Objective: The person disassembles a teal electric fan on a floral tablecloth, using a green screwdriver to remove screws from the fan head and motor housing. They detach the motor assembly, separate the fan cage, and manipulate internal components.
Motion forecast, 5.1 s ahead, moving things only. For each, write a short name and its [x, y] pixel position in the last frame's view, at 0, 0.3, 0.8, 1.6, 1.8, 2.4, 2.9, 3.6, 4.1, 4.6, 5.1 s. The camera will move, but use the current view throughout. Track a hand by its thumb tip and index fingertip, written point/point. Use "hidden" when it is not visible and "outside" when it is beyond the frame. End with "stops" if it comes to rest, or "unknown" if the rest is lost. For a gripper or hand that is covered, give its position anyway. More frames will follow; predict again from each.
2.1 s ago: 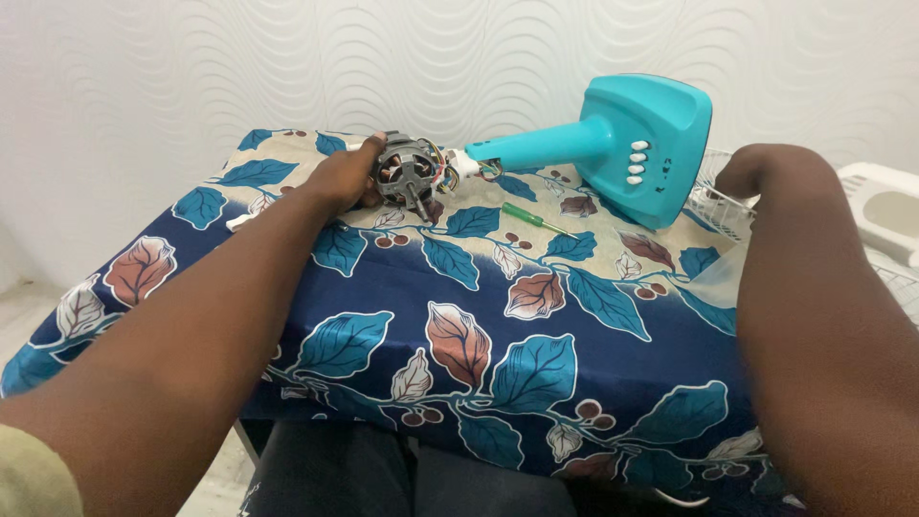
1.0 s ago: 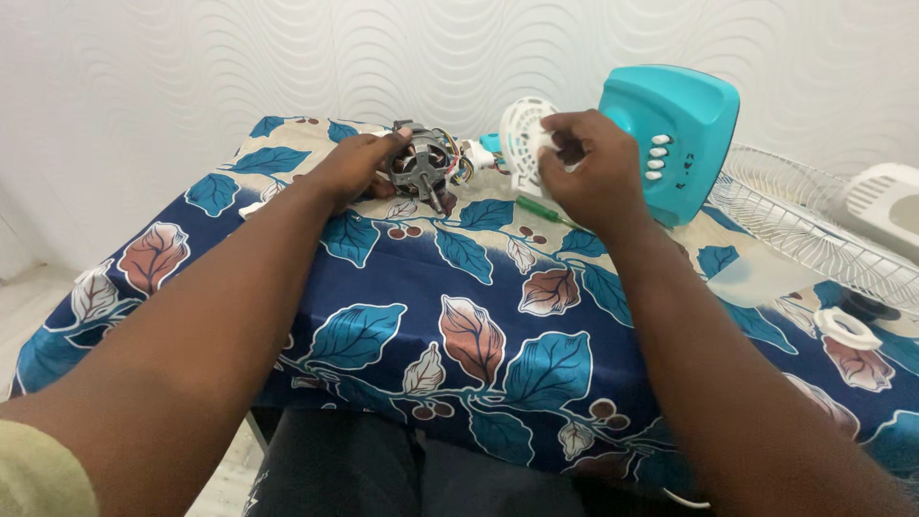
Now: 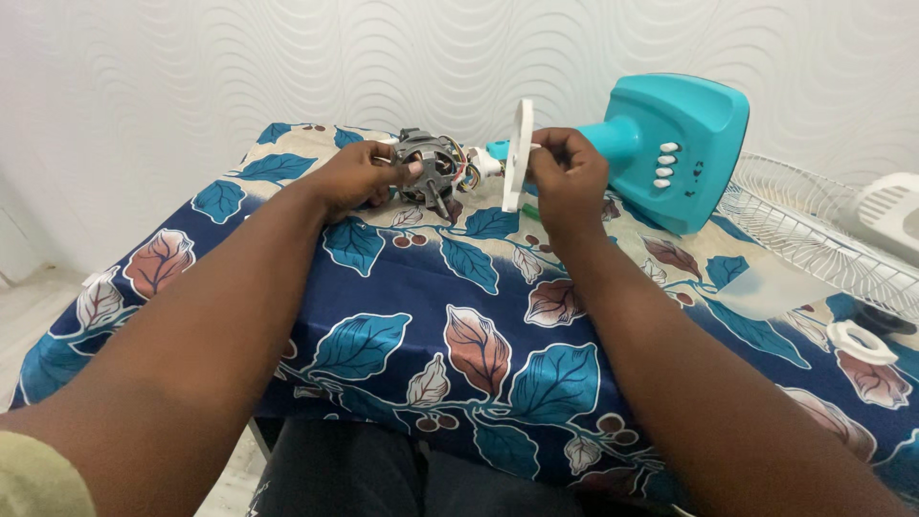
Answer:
round white perforated motor cover: [520, 154] [467, 166] [440, 156] [430, 153] [433, 136] [433, 145] [439, 152] [440, 142] stops
left hand: [421, 171]/[412, 175] [421, 149]/[401, 181] [406, 145]/[399, 173] [401, 147]/[402, 163] [389, 137]/[403, 147] [393, 146]/[405, 155] [391, 149]/[406, 155] [393, 149]/[406, 155] [395, 148]/[409, 153] [388, 119]/[407, 159] [391, 135]/[406, 158]
right hand: [535, 150]/[530, 141] [483, 175]/[494, 147] [453, 172]/[468, 147] [444, 168]/[456, 112] [443, 152]/[457, 114] [427, 173]/[454, 122] [440, 166]/[484, 121] [447, 159]/[488, 125] [451, 160]/[483, 121] [501, 146]/[500, 121] [481, 163]/[480, 125]

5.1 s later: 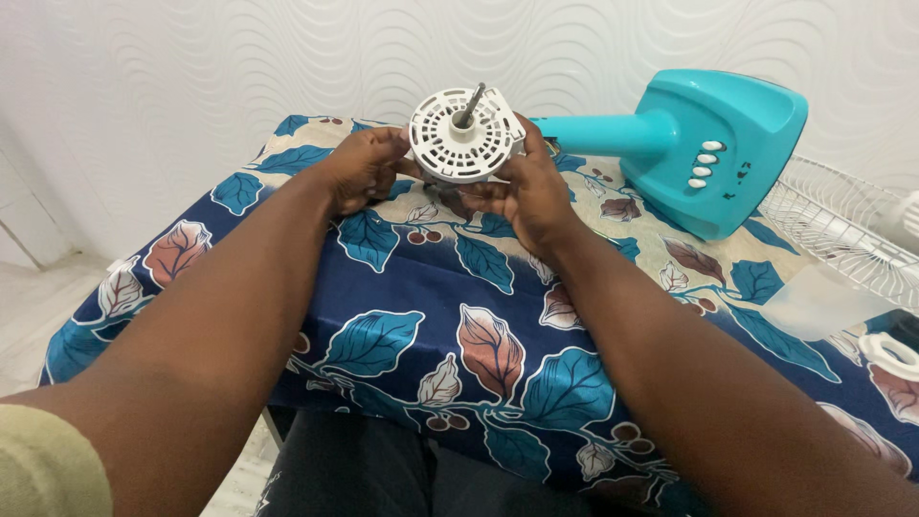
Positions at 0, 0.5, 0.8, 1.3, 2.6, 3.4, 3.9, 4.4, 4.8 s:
left hand: [409, 125]/[423, 148] [415, 152]/[424, 147] [414, 154]/[423, 149] [414, 149]/[425, 146] [398, 108]/[426, 149] [399, 104]/[424, 152] [401, 104]/[423, 153] [371, 82]/[398, 149] [358, 166]/[359, 171]
right hand: [500, 156]/[501, 115] [496, 147]/[509, 133] [489, 149]/[501, 112] [486, 154]/[491, 126] [486, 147]/[494, 140] [482, 149]/[518, 129] stops

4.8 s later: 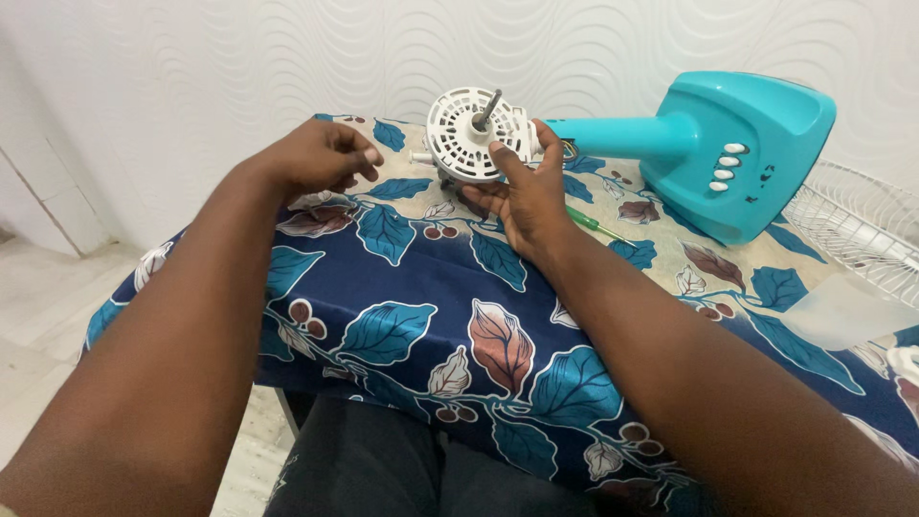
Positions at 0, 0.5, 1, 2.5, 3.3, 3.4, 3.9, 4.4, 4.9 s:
teal fan body with exposed motor: [672, 144] [674, 145] [675, 143] [669, 138] [679, 131] [681, 131] [692, 123] [693, 124] [700, 118]
round white perforated motor cover: [478, 135] [480, 137] [479, 144] [506, 204] [509, 245] stops
left hand: [377, 161]/[378, 166] [357, 205]/[365, 202] [403, 148]/[399, 167] [449, 119]/[445, 160] [445, 120]/[449, 158] [450, 118]/[454, 149] [463, 123]/[468, 137] [470, 128]/[478, 142] [485, 126]/[476, 44]
right hand: [496, 147]/[534, 125] [497, 148]/[533, 126] [505, 143]/[534, 126] [525, 180]/[494, 173] [541, 137]/[537, 144] [545, 137]/[543, 143] [560, 124]/[554, 134] [575, 112]/[543, 127] [583, 110]/[549, 117]

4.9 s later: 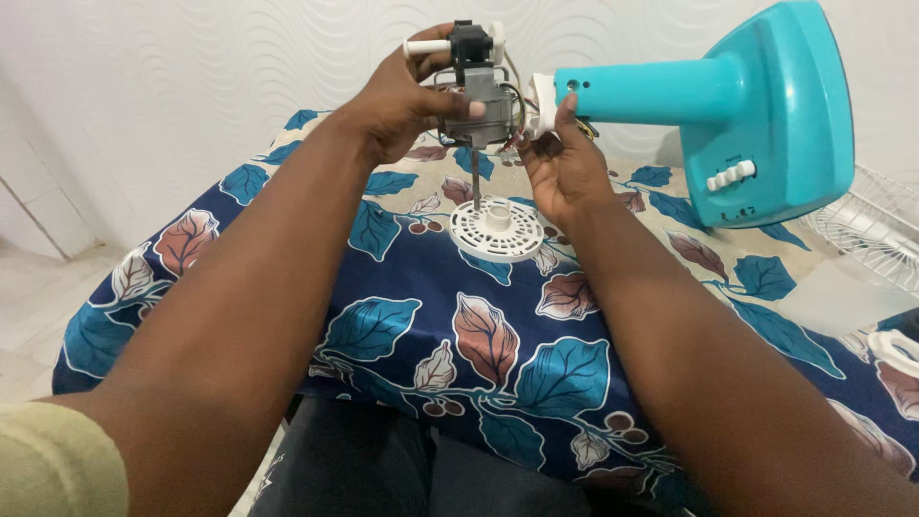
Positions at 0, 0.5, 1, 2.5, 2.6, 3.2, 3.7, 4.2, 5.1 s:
teal fan body with exposed motor: [689, 103] [664, 120] stops
left hand: [474, 113]/[464, 29] [489, 142]/[486, 25] [484, 174]/[474, 81] [487, 189]/[474, 114] [487, 189]/[474, 115] [486, 193]/[474, 116] [485, 179]/[460, 107] [478, 175]/[458, 104] [333, 187]/[339, 179]
right hand: [573, 97]/[539, 104] [542, 106]/[516, 115] [526, 116]/[502, 127] [527, 122]/[508, 126] [527, 120]/[507, 127] [526, 122]/[504, 132] [525, 120]/[504, 126] [524, 116]/[500, 130] [524, 112]/[495, 131]

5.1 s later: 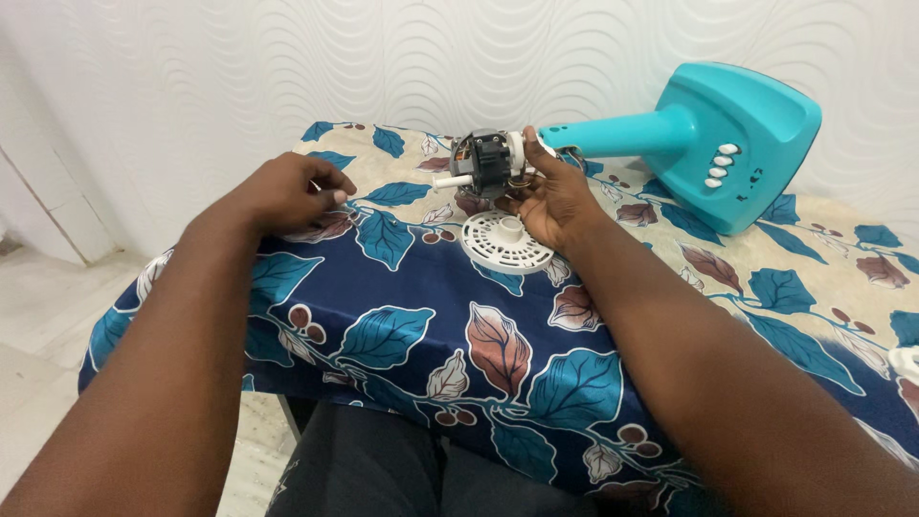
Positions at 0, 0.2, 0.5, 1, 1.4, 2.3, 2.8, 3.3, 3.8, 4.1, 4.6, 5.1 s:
left hand: [346, 200]/[351, 191] [350, 216]/[357, 207] [359, 200]/[350, 191] [473, 152]/[469, 144] [477, 145]/[473, 139] [494, 162]/[475, 122] [490, 150]/[476, 126] [479, 155]/[473, 146] [480, 170]/[473, 163] [473, 174]/[468, 166] [478, 206]/[471, 191] [466, 196]/[468, 187]
right hand: [532, 127]/[504, 145] [533, 130]/[505, 147] [532, 130]/[506, 148] [539, 130]/[516, 142] [535, 141]/[517, 140] [537, 135]/[518, 139] [539, 140]/[521, 137] [527, 148]/[512, 136] [529, 148]/[518, 134] [533, 146]/[520, 134] [535, 136]/[518, 139] [541, 137]/[520, 150]

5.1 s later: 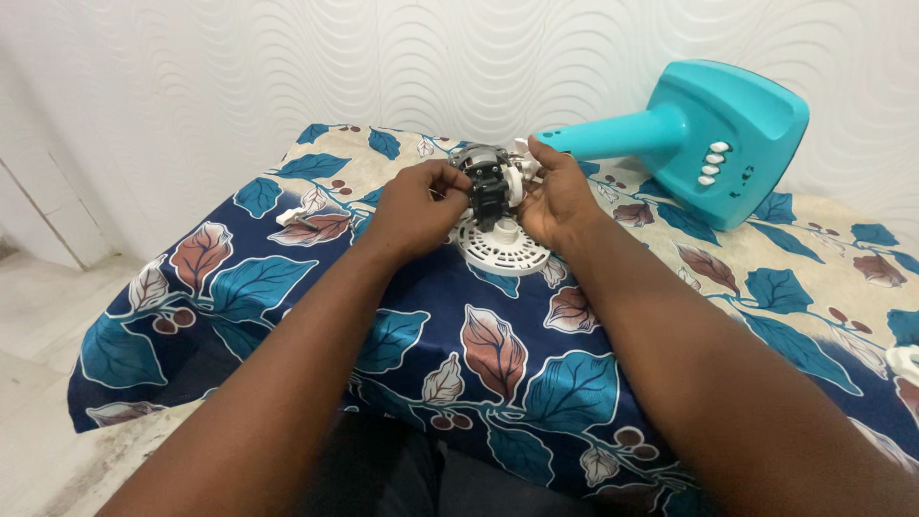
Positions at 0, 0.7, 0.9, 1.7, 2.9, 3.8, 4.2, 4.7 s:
green screwdriver: hidden [595, 229] [574, 220] [470, 171] [429, 184] [437, 194] stops
left hand: [460, 197]/[462, 188] [461, 199]/[463, 192] [461, 194]/[461, 192] [478, 177]/[474, 160] [426, 187]/[416, 184] [430, 190]/[428, 200] [440, 197]/[431, 195] [444, 183]/[432, 184]
right hand: [535, 137]/[514, 150] [572, 183]/[578, 189] [571, 224]/[580, 223] [493, 160]/[510, 159] [525, 152]/[530, 177] [518, 152]/[530, 175] stops

